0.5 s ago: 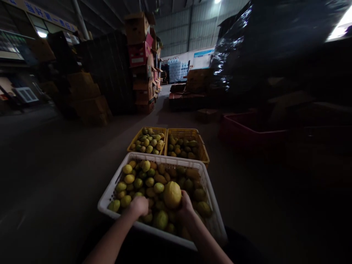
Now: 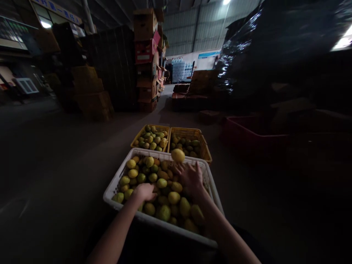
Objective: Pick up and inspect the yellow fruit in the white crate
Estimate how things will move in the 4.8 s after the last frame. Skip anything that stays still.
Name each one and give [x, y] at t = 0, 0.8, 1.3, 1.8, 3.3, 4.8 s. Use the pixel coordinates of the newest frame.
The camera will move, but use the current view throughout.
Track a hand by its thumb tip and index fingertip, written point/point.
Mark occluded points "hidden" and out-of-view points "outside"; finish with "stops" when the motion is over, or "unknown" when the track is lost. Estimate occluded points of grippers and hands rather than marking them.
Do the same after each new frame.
yellow-green fruit: [149, 161] [149, 161] [150, 162] [201, 176] [213, 175] [200, 179]
orange-yellow fruit: hidden hidden hidden hidden [153, 163] [178, 178]
left hand: [155, 196]/[153, 194] [145, 174]/[145, 175] [153, 165]/[149, 160] [175, 152]/[177, 155] [155, 166]/[152, 161] [177, 171]/[177, 172]
right hand: [188, 163]/[185, 165] [193, 176]/[192, 171] [205, 172]/[206, 168] [200, 167]/[197, 168] [212, 170]/[210, 170] [201, 171]/[199, 171]

